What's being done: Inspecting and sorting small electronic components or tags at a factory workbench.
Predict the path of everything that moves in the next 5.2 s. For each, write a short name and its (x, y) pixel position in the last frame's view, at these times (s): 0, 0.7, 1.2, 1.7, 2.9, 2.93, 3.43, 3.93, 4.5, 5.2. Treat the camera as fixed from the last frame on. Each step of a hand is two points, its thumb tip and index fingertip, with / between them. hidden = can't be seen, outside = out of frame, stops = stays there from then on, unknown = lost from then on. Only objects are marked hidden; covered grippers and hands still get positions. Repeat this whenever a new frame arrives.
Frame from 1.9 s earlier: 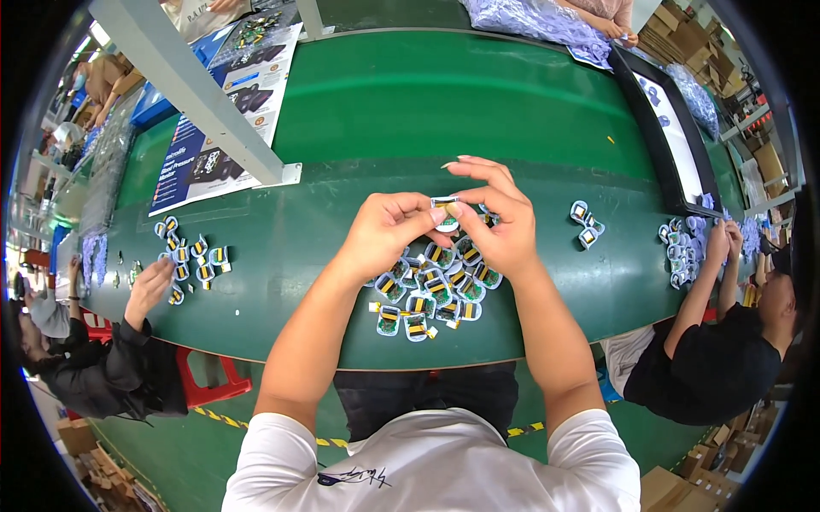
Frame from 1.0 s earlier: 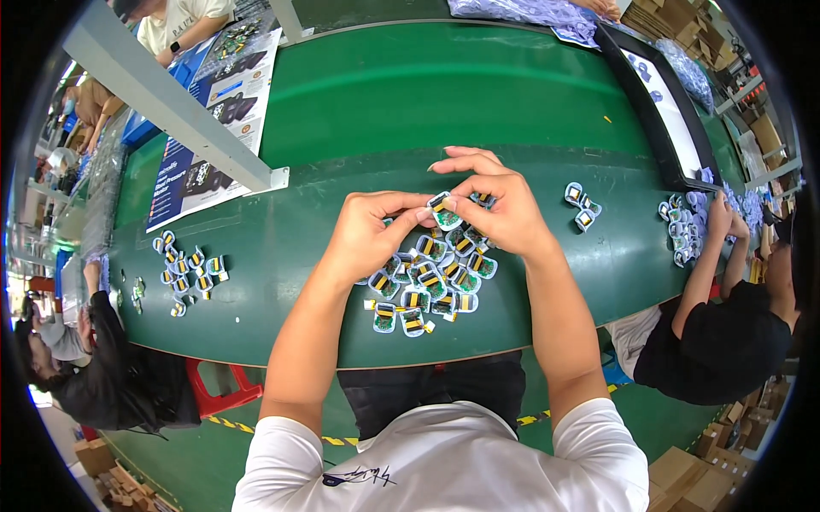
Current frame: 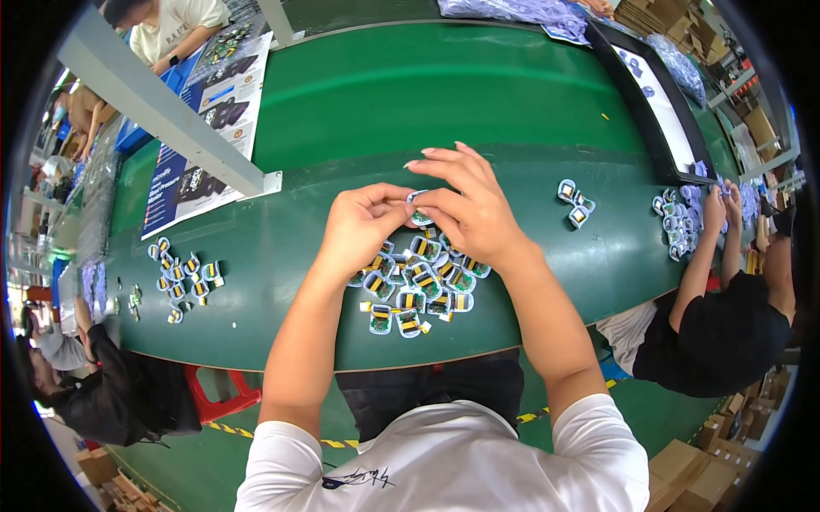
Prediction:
small white device casing with circuit board: (420, 209) (400, 178) (404, 187) (416, 196) (410, 183) (411, 183) (411, 179) (412, 180) (415, 183) (560, 216)
small white device casing with circuit board: hidden (378, 232) (378, 232) hidden hidden hidden hidden hidden hidden (412, 241)
left hand: (410, 207)/(413, 197) (391, 183)/(394, 173) (394, 190)/(397, 180) (402, 195)/(410, 184) (401, 193)/(405, 177) (401, 192)/(405, 177) (400, 190)/(403, 171) (402, 192)/(405, 174) (400, 190)/(403, 172) (417, 236)/(406, 229)
right hand: (426, 210)/(424, 202) (476, 142)/(466, 126) (429, 202)/(424, 190) (432, 199)/(431, 189) (423, 201)/(421, 185) (421, 202)/(419, 186) (435, 186)/(427, 168) (424, 197)/(424, 182) (443, 189)/(426, 170) (561, 211)/(569, 207)

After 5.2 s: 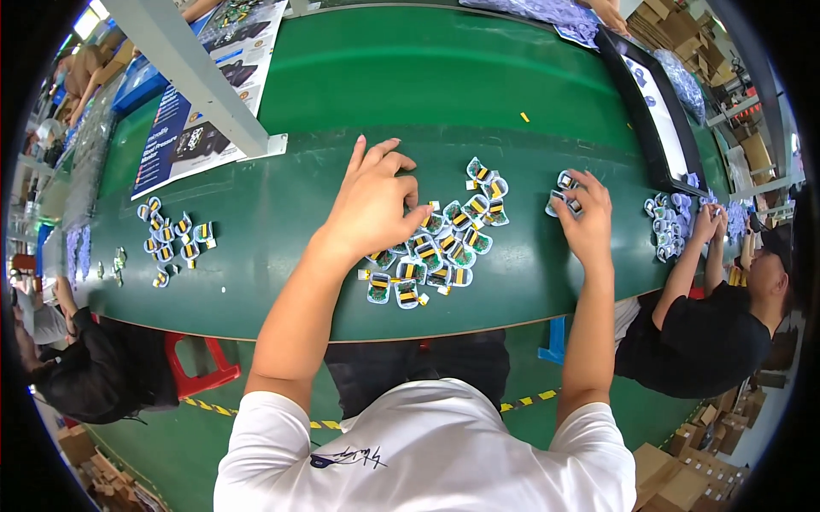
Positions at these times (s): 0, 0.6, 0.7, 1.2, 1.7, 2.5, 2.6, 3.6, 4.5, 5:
small white device casing with circuit board: (415, 212) (410, 178) (408, 176) (408, 172) (415, 171) (423, 172) (423, 172) (413, 160) (441, 181) (441, 186)
left hand: (420, 209)/(410, 201) (405, 175)/(399, 167) (407, 172)/(401, 165) (405, 173)/(408, 170) (402, 169)/(413, 151) (409, 169)/(420, 152) (409, 169)/(420, 152) (410, 161)/(416, 158) (422, 178)/(433, 169) (419, 182)/(429, 173)
right hand: (559, 201)/(567, 197) (435, 157)/(425, 139) (421, 163)/(412, 147) (427, 179)/(424, 161) (475, 145)/(469, 129) (451, 163)/(446, 147) (452, 163)/(446, 146) (434, 178)/(424, 153) (446, 176)/(448, 169) (443, 179)/(445, 172)

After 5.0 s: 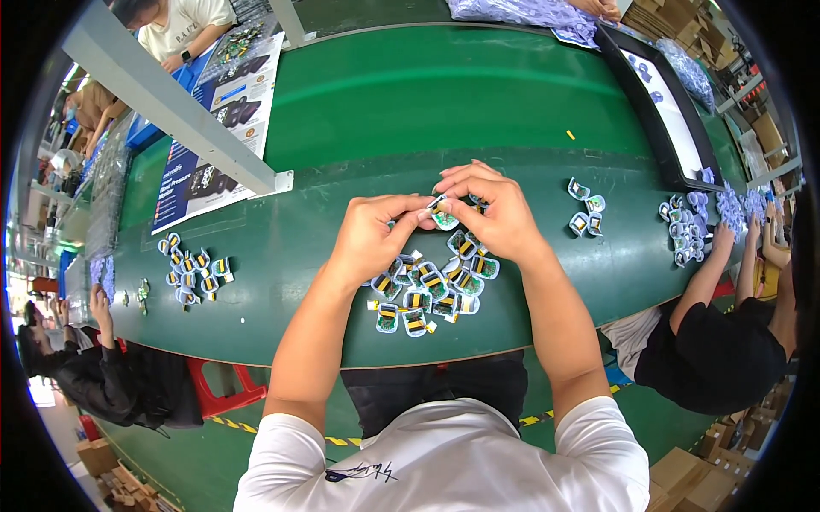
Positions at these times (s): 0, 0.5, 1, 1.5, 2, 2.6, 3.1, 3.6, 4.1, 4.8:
small white device casing with circuit board: (443, 214) (442, 211) (440, 215) (436, 209) (435, 213) (433, 199) (420, 179) (416, 183) (427, 192) (436, 203)
small yellow backing strip: (437, 209) (439, 208) (436, 211) (439, 205) hidden hidden (468, 146) stops
left hand: (421, 211)/(431, 201) (422, 211)/(432, 200) (422, 213)/(430, 204) (424, 209)/(426, 197) (423, 211)/(428, 205) (425, 199)/(427, 191) (409, 182)/(413, 175) (406, 184)/(410, 179) (415, 189)/(421, 179) (424, 202)/(432, 189)
right hand: (444, 206)/(447, 199) (446, 203)/(446, 197) (443, 207)/(443, 202) (444, 206)/(442, 202) (440, 216)/(438, 211) (484, 123)/(477, 112) (451, 181)/(439, 158) (443, 201)/(440, 186) (443, 199)/(437, 186) (444, 201)/(443, 196)

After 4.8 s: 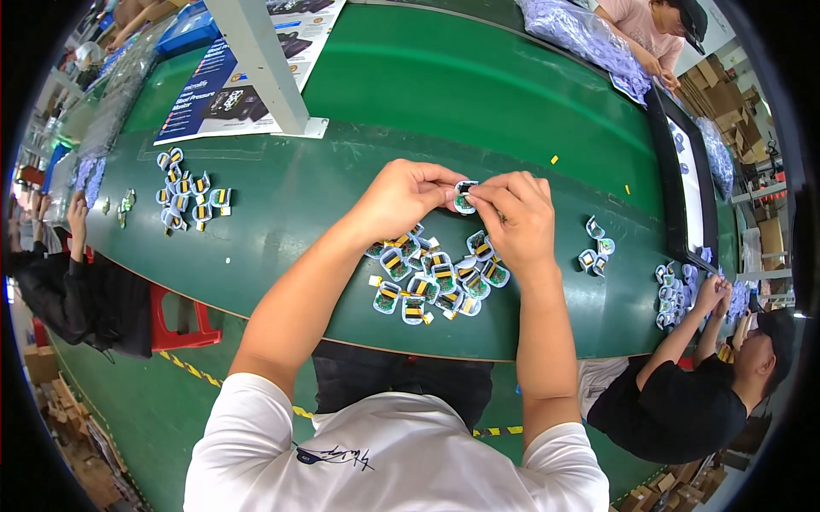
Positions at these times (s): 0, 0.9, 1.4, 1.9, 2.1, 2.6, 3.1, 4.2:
small white device casing with circuit board: (466, 197) (464, 181) (463, 177) (461, 176) (463, 171) (460, 166) (465, 183) (555, 253)
left hand: (454, 193)/(464, 183) (454, 185)/(460, 171) (451, 182)/(459, 168) (450, 182)/(460, 166) (449, 177)/(460, 161) (440, 171)/(445, 156) (428, 184)/(433, 159) (283, 241)/(283, 276)
right hand: (476, 198)/(477, 193) (469, 199)/(475, 185) (471, 193)/(474, 179) (468, 194)/(472, 182) (462, 195)/(467, 179) (447, 198)/(458, 174) (457, 189)/(476, 153) (556, 251)/(564, 239)

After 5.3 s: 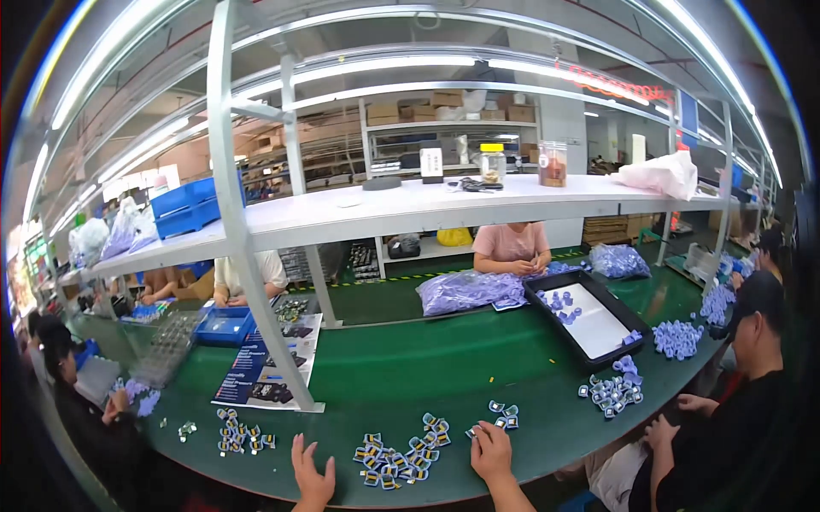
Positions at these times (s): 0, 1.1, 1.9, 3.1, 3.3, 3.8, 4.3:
small white device casing with circuit board: hidden hidden (383, 432) (390, 426) (393, 427) (377, 421) (394, 411)
right hand: (476, 441)/(476, 430) (389, 470)/(394, 432) (394, 453)/(398, 429) (436, 409)/(435, 412) (436, 411)/(437, 415) (436, 413)/(432, 421) (431, 399)/(421, 403)

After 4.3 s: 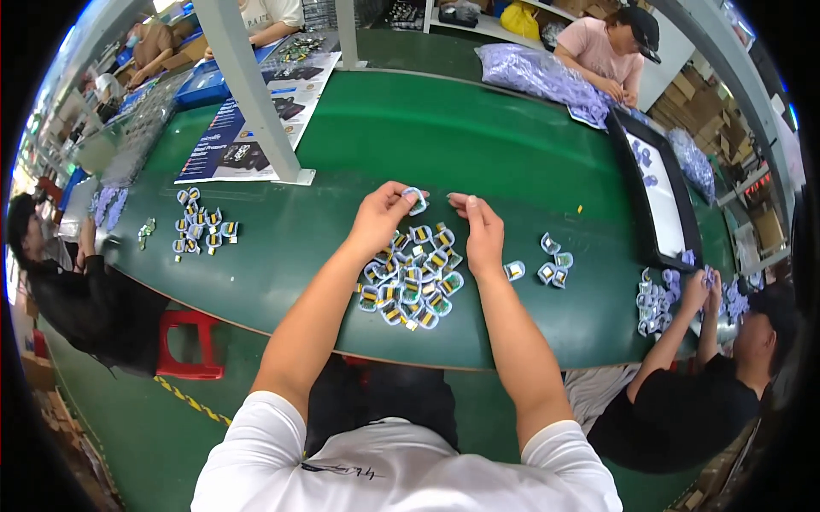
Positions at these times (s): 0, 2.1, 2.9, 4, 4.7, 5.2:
small white device casing with circuit board: (414, 201) (437, 218) (432, 215) (445, 231) (448, 234) (434, 232)
left hand: (413, 193)/(417, 194) (421, 216)/(430, 205) (430, 216)/(436, 215) (439, 230)/(442, 234) (433, 231)/(440, 233) (426, 230)/(432, 227)
right hand: (470, 198)/(453, 198) (458, 220)/(456, 203) (437, 234)/(431, 210) (453, 225)/(450, 225) (453, 228)/(450, 228) (439, 234)/(440, 226)

